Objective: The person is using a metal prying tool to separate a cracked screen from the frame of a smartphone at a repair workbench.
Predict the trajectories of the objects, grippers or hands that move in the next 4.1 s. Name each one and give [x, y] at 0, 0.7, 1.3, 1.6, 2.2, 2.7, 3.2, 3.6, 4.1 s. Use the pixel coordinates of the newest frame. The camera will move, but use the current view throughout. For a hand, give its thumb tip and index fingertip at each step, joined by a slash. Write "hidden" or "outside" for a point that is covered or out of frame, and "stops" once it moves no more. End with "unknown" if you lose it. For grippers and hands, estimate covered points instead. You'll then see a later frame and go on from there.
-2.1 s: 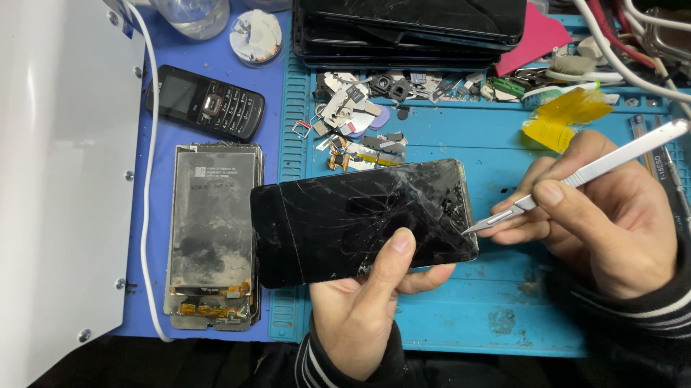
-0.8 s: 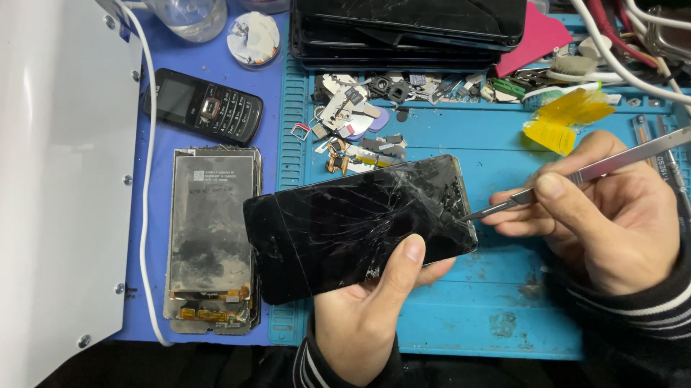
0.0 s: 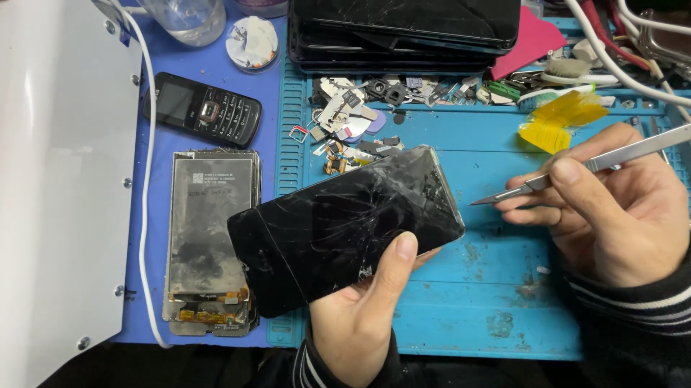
cracked black smartphone screen: [345, 231] [360, 255] [352, 229] [354, 228] [379, 233] [392, 240] [399, 242] [405, 247] [417, 249]
metal scalpel prying tool: [588, 167] [575, 182] [584, 172] [582, 172] [589, 171] [581, 172] [580, 174] [582, 175] [590, 177]
left hand: [410, 250]/[404, 210] [406, 253]/[375, 201] [412, 254]/[405, 209] [413, 254]/[405, 207] [431, 272]/[427, 232] [436, 286]/[436, 237] [440, 291]/[435, 228] [443, 300]/[447, 247] [449, 309]/[453, 258]
right hand: [568, 171]/[570, 163] [560, 186]/[549, 180] [567, 173]/[562, 167] [565, 174]/[559, 167] [577, 171]/[575, 161] [584, 172]/[570, 150] [573, 172]/[556, 163] [579, 173]/[562, 165] [590, 170]/[567, 167]

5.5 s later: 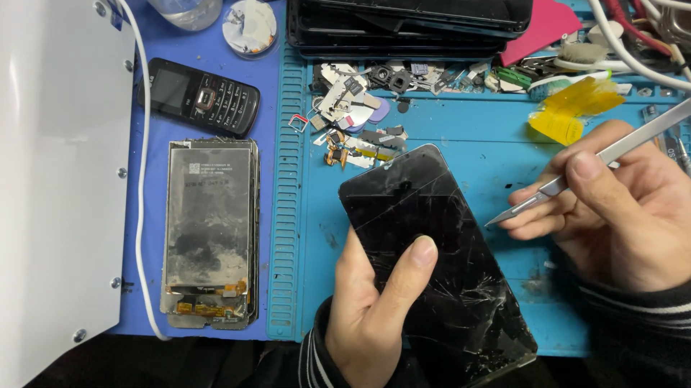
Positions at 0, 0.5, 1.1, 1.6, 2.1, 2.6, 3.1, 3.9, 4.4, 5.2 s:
cracked black smartphone screen: [437, 272] [441, 274] [444, 287] [459, 303] [474, 316] [481, 303] [452, 233] [399, 273] [433, 289] [440, 281]
metal scalpel prying tool: [592, 165] [590, 165] [594, 162] [604, 157] [603, 176] [547, 193] [574, 192] [626, 210] [605, 128] [594, 163]
left hand: [424, 250]/[430, 206] [430, 253]/[438, 210] [442, 267]/[454, 220] [455, 282]/[467, 264] [473, 296]/[483, 262] [485, 305]/[449, 189] [299, 280]/[411, 204] [410, 277]/[412, 210] [455, 297]/[449, 225] [456, 293]/[462, 236]
right hand: [588, 161]/[566, 166] [577, 167]/[558, 167] [583, 161]/[562, 166] [603, 149]/[579, 153] [606, 159]/[584, 175] [529, 174]/[492, 174] [555, 166]/[513, 140] [640, 130]/[576, 190] [580, 137]/[574, 125] [566, 169]/[568, 164]

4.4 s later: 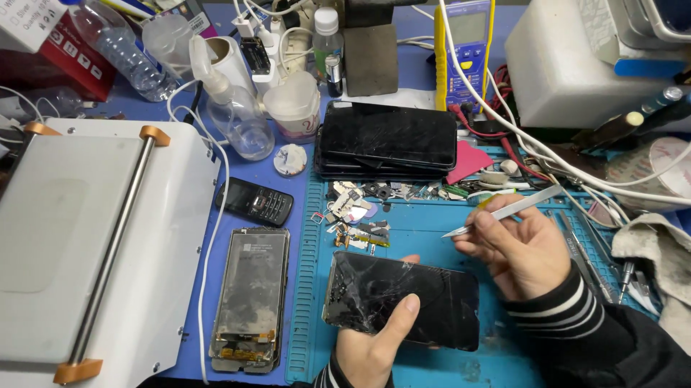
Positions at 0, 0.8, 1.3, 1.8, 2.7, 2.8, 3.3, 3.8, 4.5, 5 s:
cracked black smartphone screen: [402, 301] [405, 294] [409, 291] [412, 291] [408, 292] [409, 295] [412, 300] stops
metal scalpel prying tool: [503, 212] [506, 234] [508, 238] [505, 242] [504, 244] [502, 242] [493, 244] [491, 246] [497, 242] [497, 244]
left hand: [413, 302]/[411, 263] [413, 299]/[417, 268] [417, 298]/[421, 271] [421, 301]/[423, 275] [414, 295]/[426, 263] [414, 297]/[428, 268] [414, 304]/[425, 275] stops
right hand: [490, 217]/[488, 211] [491, 238]/[493, 236] [489, 245]/[494, 244] [486, 246]/[493, 244] [485, 250]/[488, 253] [484, 253]/[485, 254] [478, 253]/[479, 257] [477, 256]/[479, 259] [479, 250]/[483, 253] [480, 253]/[482, 255]

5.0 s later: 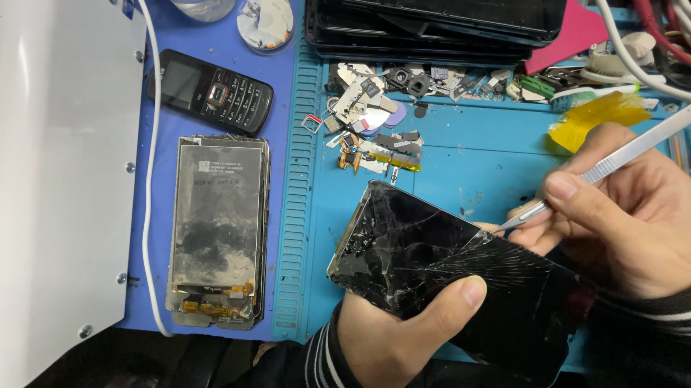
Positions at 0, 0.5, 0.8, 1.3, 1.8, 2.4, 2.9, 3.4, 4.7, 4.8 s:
cracked black smartphone screen: [460, 280] [462, 286] [461, 287] [459, 285] [461, 285] [463, 288] [464, 289] [463, 294] [462, 287] [462, 287]
metal scalpel prying tool: [596, 172] [582, 173] [583, 172] [590, 171] [582, 173] [591, 172] [589, 173] [585, 174] [599, 177] [598, 177]

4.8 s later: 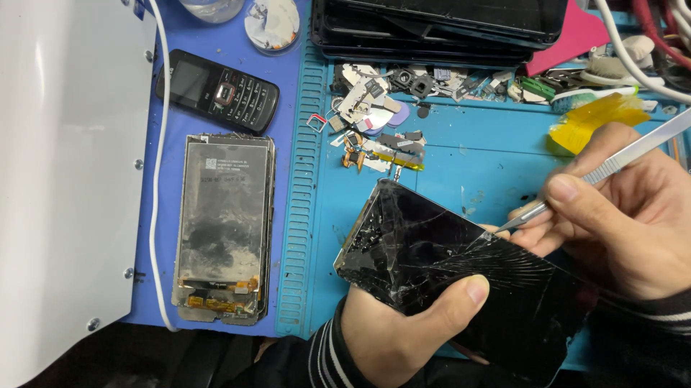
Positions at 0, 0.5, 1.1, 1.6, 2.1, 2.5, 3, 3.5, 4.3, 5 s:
metal scalpel prying tool: [598, 174] [599, 173] [589, 170] [580, 174] [599, 169] [609, 171] [613, 172] [608, 185] [618, 179] [611, 184]
left hand: [474, 290]/[491, 245] [476, 291]/[494, 245] [478, 296]/[491, 248] [475, 294]/[498, 241] [474, 288]/[492, 248] [476, 285]/[489, 257] [475, 281]/[485, 241] [472, 279]/[476, 240] [479, 281]/[489, 238] [479, 286]/[493, 243]
right hand: [563, 186]/[569, 184] [565, 189]/[572, 183] [562, 183]/[559, 183] [556, 186]/[552, 191] [557, 186]/[565, 180] [562, 189]/[576, 177] [568, 183]/[581, 173] [562, 197]/[589, 179] [580, 179]/[604, 166] [574, 184]/[593, 170]

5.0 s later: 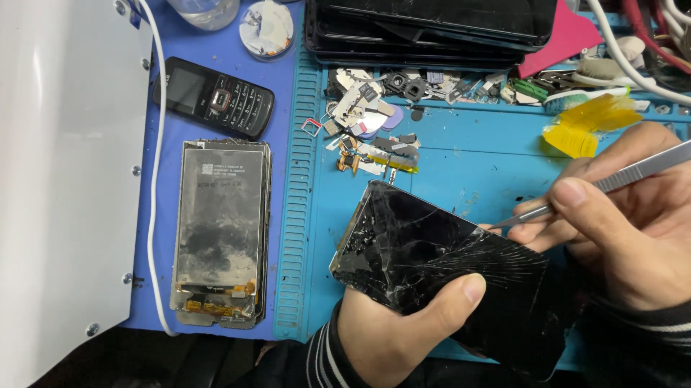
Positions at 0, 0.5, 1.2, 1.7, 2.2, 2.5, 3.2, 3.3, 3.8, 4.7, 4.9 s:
metal scalpel prying tool: [602, 185] [599, 186] [599, 187] [599, 189] [594, 178] [595, 182] [600, 193] [595, 181] [596, 194] [602, 187] [604, 199]
right hand: [566, 185]/[585, 171] [564, 186]/[580, 174] [559, 188]/[580, 174] [561, 188]/[582, 174] [552, 189]/[565, 185] [556, 192]/[572, 182] [558, 194]/[582, 175] [551, 193]/[571, 182] [555, 188]/[582, 171] [559, 191]/[581, 174] [561, 195]/[578, 179]

